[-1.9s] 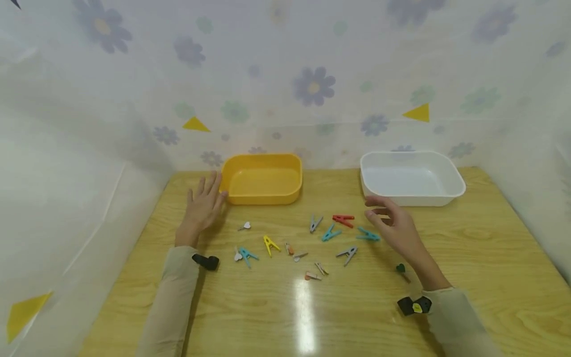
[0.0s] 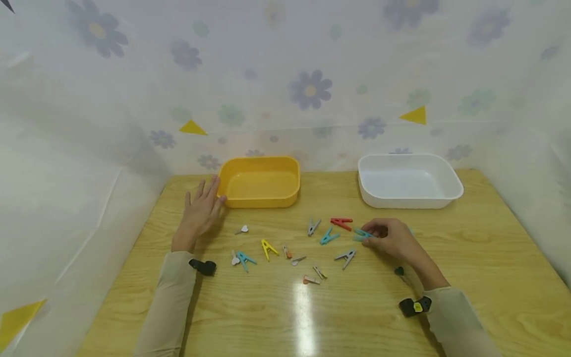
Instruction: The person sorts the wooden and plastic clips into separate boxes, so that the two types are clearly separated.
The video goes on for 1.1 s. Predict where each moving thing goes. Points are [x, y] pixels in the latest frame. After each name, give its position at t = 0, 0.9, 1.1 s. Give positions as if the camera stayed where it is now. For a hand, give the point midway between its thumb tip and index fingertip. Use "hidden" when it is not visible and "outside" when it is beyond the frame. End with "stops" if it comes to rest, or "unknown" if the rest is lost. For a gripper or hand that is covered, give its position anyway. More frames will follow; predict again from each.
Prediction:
blue plastic clip: [364, 235] [354, 220] [348, 215]
right hand: [365, 236] [356, 221] [351, 217]

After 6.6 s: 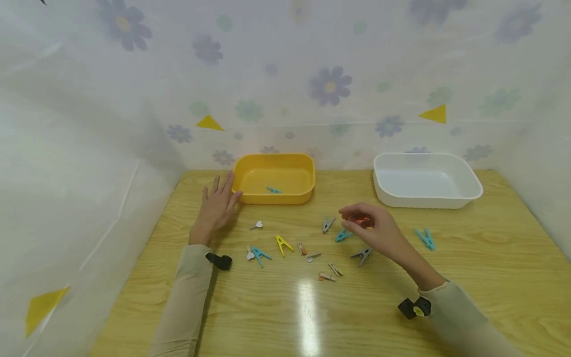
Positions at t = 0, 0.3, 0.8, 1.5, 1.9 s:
right hand: [344, 218] [358, 232] [365, 250] [367, 258] [362, 254]

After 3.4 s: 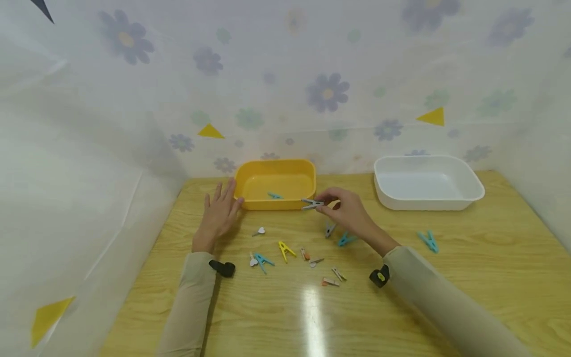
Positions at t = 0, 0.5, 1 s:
gray plastic clip: [313, 204] [307, 193] [297, 185]
right hand: [318, 205] [311, 193] [301, 186]

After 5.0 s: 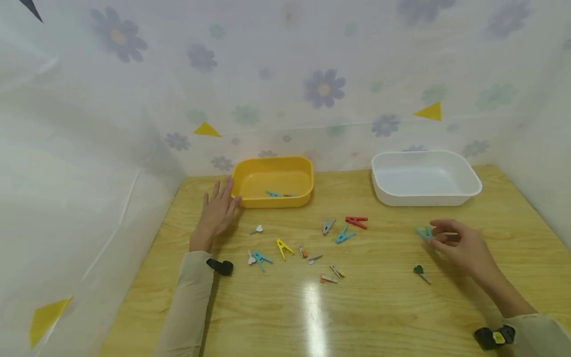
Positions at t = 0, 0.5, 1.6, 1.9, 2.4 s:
blue plastic clip: [426, 235] [426, 236] [403, 229] [388, 224] [365, 216]
right hand: [432, 232] [429, 238] [409, 232] [393, 226] [371, 219]

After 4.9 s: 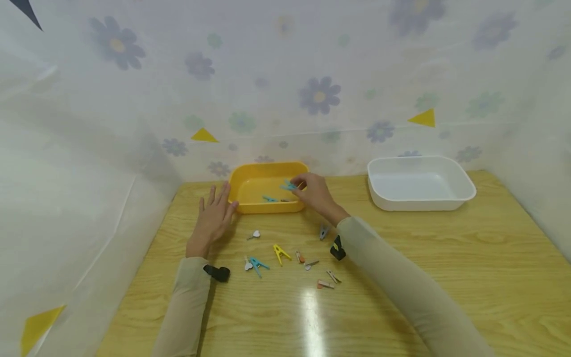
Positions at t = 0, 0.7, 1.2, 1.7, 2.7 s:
right hand: [294, 187] [294, 187] [300, 187] [316, 194] [352, 208]

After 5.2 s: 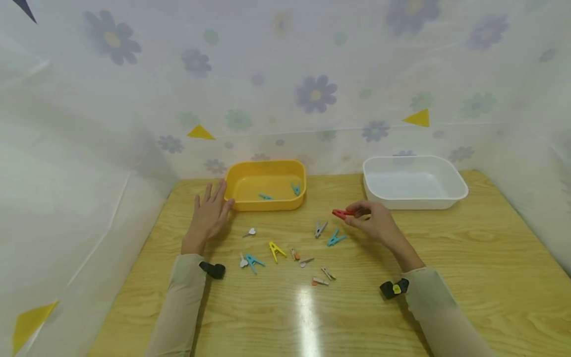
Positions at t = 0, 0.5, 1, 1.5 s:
red plastic clip: [342, 214] [331, 210] [315, 201] [298, 190]
right hand: [349, 216] [338, 212] [322, 203] [304, 191]

